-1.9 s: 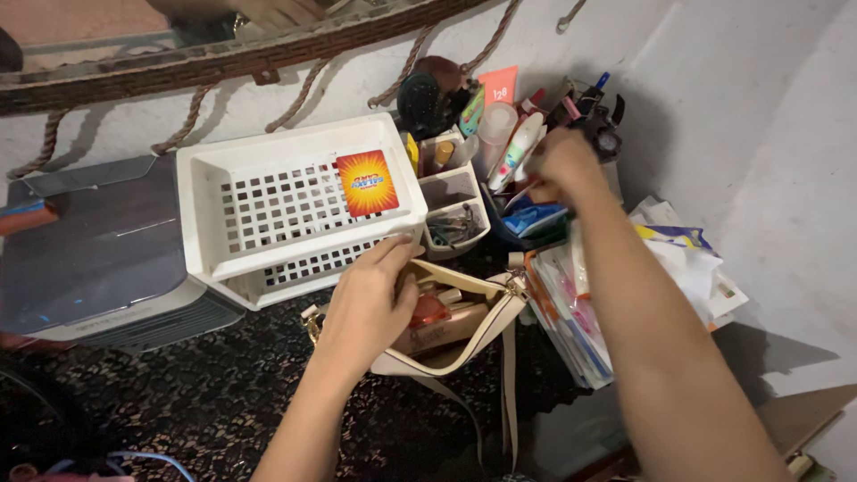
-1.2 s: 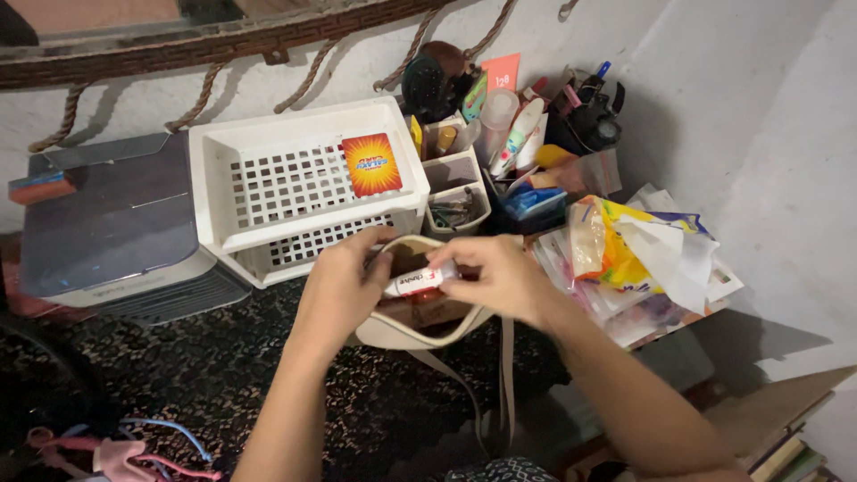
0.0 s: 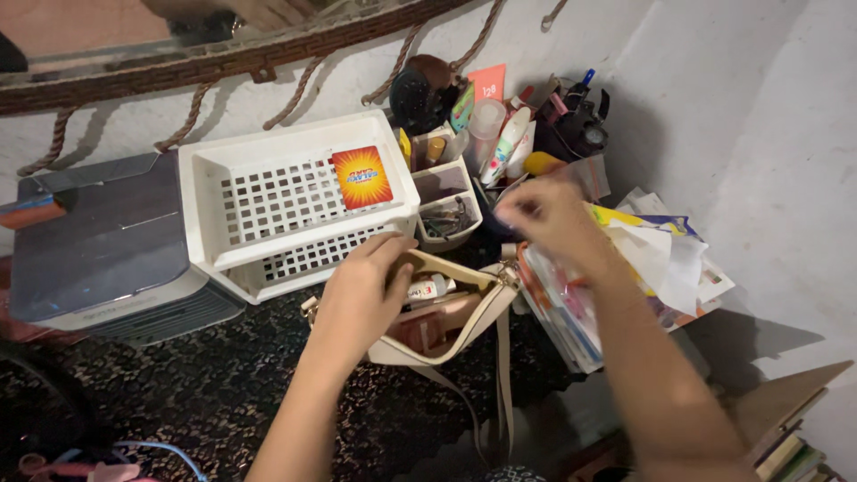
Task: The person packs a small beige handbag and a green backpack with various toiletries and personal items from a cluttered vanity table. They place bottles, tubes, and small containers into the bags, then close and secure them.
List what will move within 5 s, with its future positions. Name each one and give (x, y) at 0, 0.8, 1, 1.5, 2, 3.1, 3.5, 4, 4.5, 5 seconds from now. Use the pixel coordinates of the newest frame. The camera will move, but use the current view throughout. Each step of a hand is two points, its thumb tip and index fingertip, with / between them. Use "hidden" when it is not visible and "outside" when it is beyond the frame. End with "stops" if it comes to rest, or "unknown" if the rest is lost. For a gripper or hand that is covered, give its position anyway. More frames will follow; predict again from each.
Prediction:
small beige handbag: (422, 315) (427, 322) (427, 323) (426, 321) (426, 320) (419, 318) (418, 320) (406, 332) stops
translucent plastic pouch: (584, 177) (595, 130) (581, 151) (555, 180) (547, 172) stops
yellow makeup sponge: (542, 163) (542, 163) (542, 163) (542, 163) (542, 157) (444, 323) stops
flat light-blue makeup compact: (543, 184) (543, 184) (543, 184) hidden hidden (533, 210) (542, 182) (419, 290) (409, 301) (373, 302)
left hand: (407, 268)/(412, 241) (447, 256)/(448, 235) (447, 259)/(446, 239) (445, 258)/(446, 239) (452, 264)/(446, 238) (410, 266)/(404, 257) (410, 267)/(402, 257) (392, 283)/(396, 257) (385, 296)/(395, 254) (356, 311)/(384, 286)
right hand: (503, 213)/(503, 208) (620, 120)/(614, 99) (613, 144)/(593, 127) (559, 157)/(555, 152) (554, 171)/(554, 151) (539, 216)/(529, 197) (575, 177)/(567, 165) (435, 305)/(423, 293) (434, 338)/(427, 308) (467, 324)/(491, 312)

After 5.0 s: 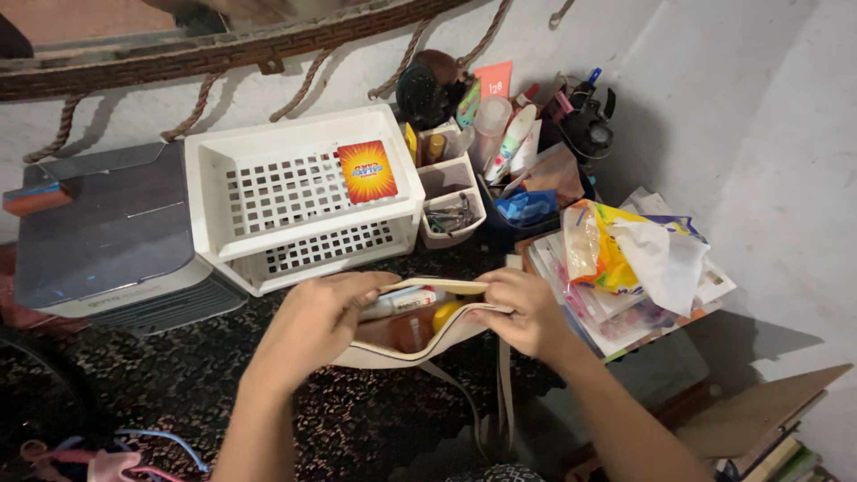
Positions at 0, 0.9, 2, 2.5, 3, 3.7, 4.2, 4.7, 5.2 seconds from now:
small beige handbag: (408, 328) (402, 329) (418, 331) (424, 308) (407, 302) (407, 302) (407, 302) (407, 302) (406, 330)
small silver tube: (449, 212) (446, 258) hidden hidden hidden hidden hidden hidden hidden
beige hair clip: hidden hidden hidden hidden (571, 103) (564, 94) (601, 53) (578, 165) (439, 279)
left hand: (362, 303)/(391, 280) (359, 291)/(359, 272) (403, 352)/(399, 280) (417, 300)/(401, 257) (522, 252)/(518, 218) (512, 237)/(505, 212) (509, 236)/(502, 207) (467, 246)/(457, 218) (375, 288)/(375, 267)
right hand: (472, 321)/(496, 309) (475, 257)/(474, 254) (454, 320)/(465, 303) (501, 286)/(492, 257) (638, 136)/(642, 125) (576, 82)/(586, 85) (623, 42)/(629, 36) (625, 151)/(624, 138) (473, 248)/(470, 235)

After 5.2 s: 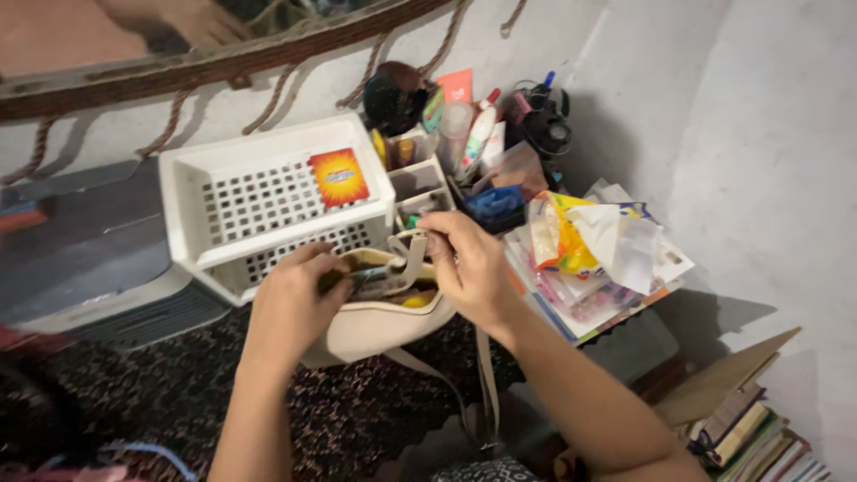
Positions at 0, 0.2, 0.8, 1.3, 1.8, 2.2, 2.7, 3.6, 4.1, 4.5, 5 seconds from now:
small beige handbag: (375, 315) (368, 321) (360, 328) (374, 333) (379, 334) (355, 343) (353, 347) (362, 347) (352, 348) (259, 421) outside
beige hair clip: (402, 265) (388, 279) (362, 307) hidden hidden hidden hidden hidden hidden hidden hidden
left hand: (347, 284)/(345, 264) (346, 318)/(351, 270) (361, 358)/(341, 293) (339, 332)/(307, 338) (406, 331)/(390, 304) (462, 333)/(449, 301) (462, 302)/(457, 300) (239, 355)/(238, 364) (291, 358)/(243, 318) (158, 443)/(125, 412) outside
right hand: (430, 233)/(425, 221) (406, 264)/(384, 249) (409, 323)/(392, 292) (427, 315)/(450, 307) (468, 315)/(466, 283) (477, 295)/(475, 286) (469, 341)/(465, 289) (451, 320)/(456, 292) (424, 296)/(426, 277) (366, 307)/(352, 300) (238, 385)/(230, 360)

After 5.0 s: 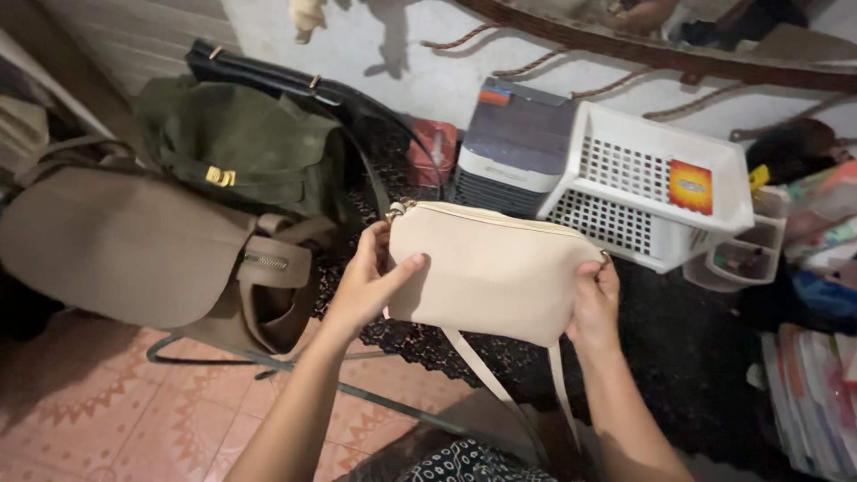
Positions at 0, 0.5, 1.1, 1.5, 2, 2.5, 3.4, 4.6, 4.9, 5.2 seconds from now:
small beige handbag: (493, 274) (482, 221) (394, 86) (337, 39) (376, 50) (338, 69) (335, 59) stops
green backpack with gold clasp: (241, 147) (241, 147) (241, 147) (241, 147) (241, 147) (241, 147) (247, 130) (576, 188) (731, 251) (770, 225)
black handbag: (268, 78) (268, 78) (276, 92) (269, 89) (300, 103) stops
left hand: (420, 257)/(395, 222) (374, 242)/(355, 179) (317, 100)/(310, 64) (308, 101)/(303, 88) (345, 65)/(348, 39) (289, 52)/(294, 45) (236, 98)/(203, 89) (490, 146)/(452, 110) (614, 217)/(579, 191) (618, 215)/(612, 184)
right hand: (588, 260)/(573, 243) (557, 227)/(585, 199) (435, 68)/(464, 64) (372, 3)/outside (381, 20)/outside (367, 78)/(384, 58) (336, 147)/(364, 139) (746, 239)/(766, 233) outside outside

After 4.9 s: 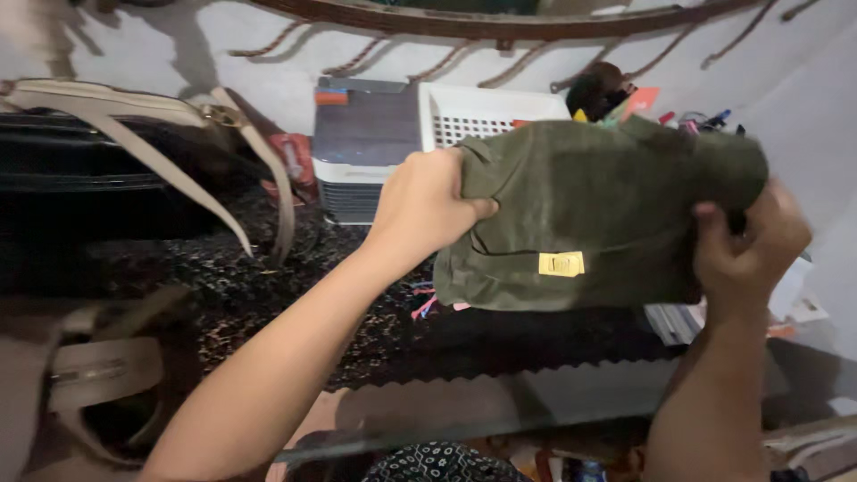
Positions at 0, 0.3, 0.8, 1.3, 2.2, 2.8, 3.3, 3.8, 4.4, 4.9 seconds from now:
green backpack with gold clasp: (589, 214) (595, 186) (500, 259) (488, 251) (496, 239) stops
left hand: (492, 213)/(454, 199) (495, 208)/(480, 181) (448, 254)/(412, 251) (434, 266)/(391, 228) (488, 299)/(500, 281) (498, 298)/(500, 272) (460, 272)/(454, 269) (376, 281)/(368, 282) (434, 283)/(426, 278) (444, 288)/(440, 282)
right hand: (695, 201)/(725, 193) (681, 173)/(759, 182) (578, 263)/(593, 252) (478, 303)/(485, 282) (518, 291)/(518, 270) (513, 295)/(513, 273) (503, 297)/(505, 271) (495, 300)/(493, 280) (498, 301)/(499, 291) (504, 309)/(496, 286)

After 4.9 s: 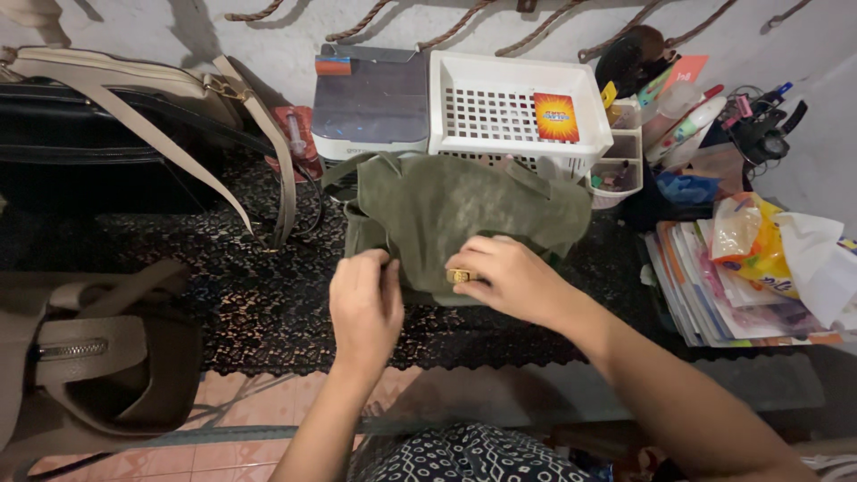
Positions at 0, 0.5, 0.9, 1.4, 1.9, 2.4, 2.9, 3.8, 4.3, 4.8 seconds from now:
green backpack with gold clasp: (466, 221) (465, 221) (462, 223) (466, 229) (463, 229) (463, 238) (477, 231) (468, 264) (452, 254) (421, 245)
cream tube with white cap: hidden hidden hidden hidden hidden hidden hidden (461, 251) (461, 251) (416, 243)
left hand: (394, 265)/(388, 259) (414, 266)/(386, 244) (415, 267)/(392, 264) (425, 246)/(432, 252) (438, 281)/(434, 260) (443, 297)/(442, 283) (452, 260)/(431, 209) (429, 235)/(411, 202) (401, 170)/(393, 168) (364, 187)/(359, 151)
right hand: (458, 291)/(451, 266) (460, 287)/(441, 269) (476, 296)/(463, 297) (554, 285)/(582, 244) (540, 273)/(514, 256) (558, 263)/(519, 247) (571, 224)/(568, 217) (533, 211)/(547, 212) (484, 300)/(493, 282) (460, 283)/(456, 271)

